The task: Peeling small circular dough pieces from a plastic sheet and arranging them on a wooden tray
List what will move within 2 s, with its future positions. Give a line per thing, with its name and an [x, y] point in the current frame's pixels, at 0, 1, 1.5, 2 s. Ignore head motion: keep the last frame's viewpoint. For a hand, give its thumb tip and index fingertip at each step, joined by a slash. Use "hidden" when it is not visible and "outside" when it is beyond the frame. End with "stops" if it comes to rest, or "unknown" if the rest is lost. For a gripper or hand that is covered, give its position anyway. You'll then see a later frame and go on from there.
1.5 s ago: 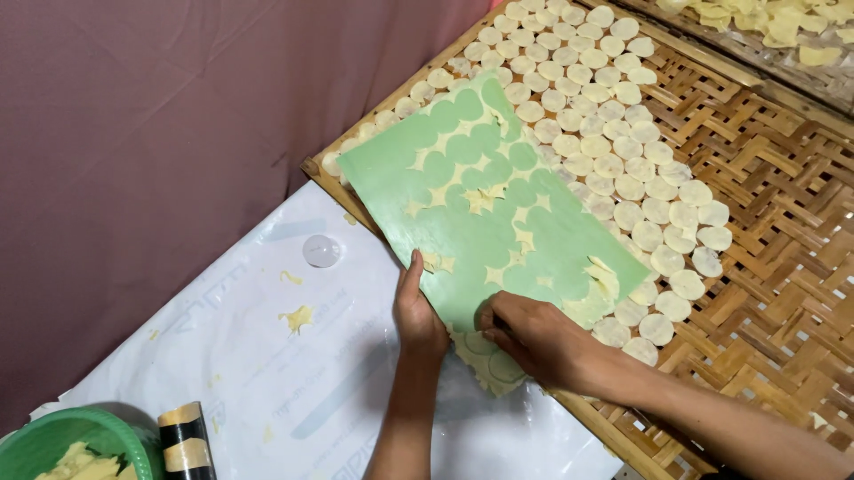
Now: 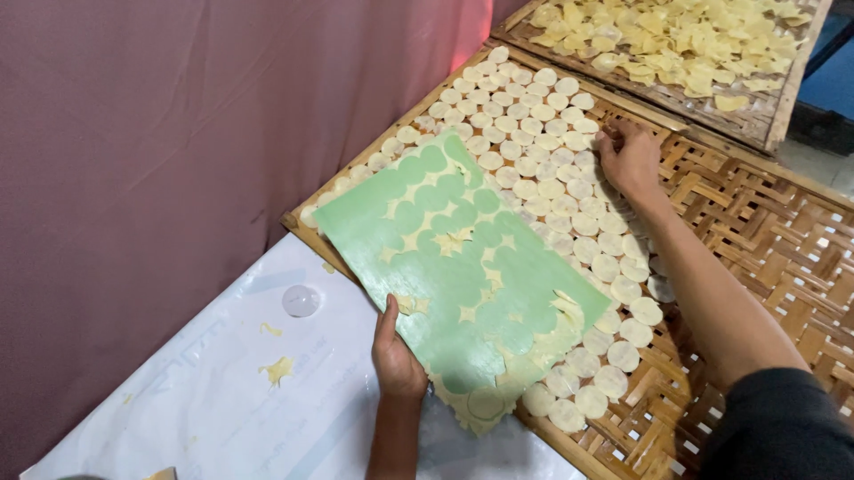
green plastic sheet: [460, 273] [453, 265] [440, 270] [461, 275]
small round dough piece: [486, 404] [482, 408] [523, 278] hidden
right hand: [600, 139]/[610, 131] [485, 403]/[483, 398] [530, 272]/[523, 269] [603, 129]/[607, 130]

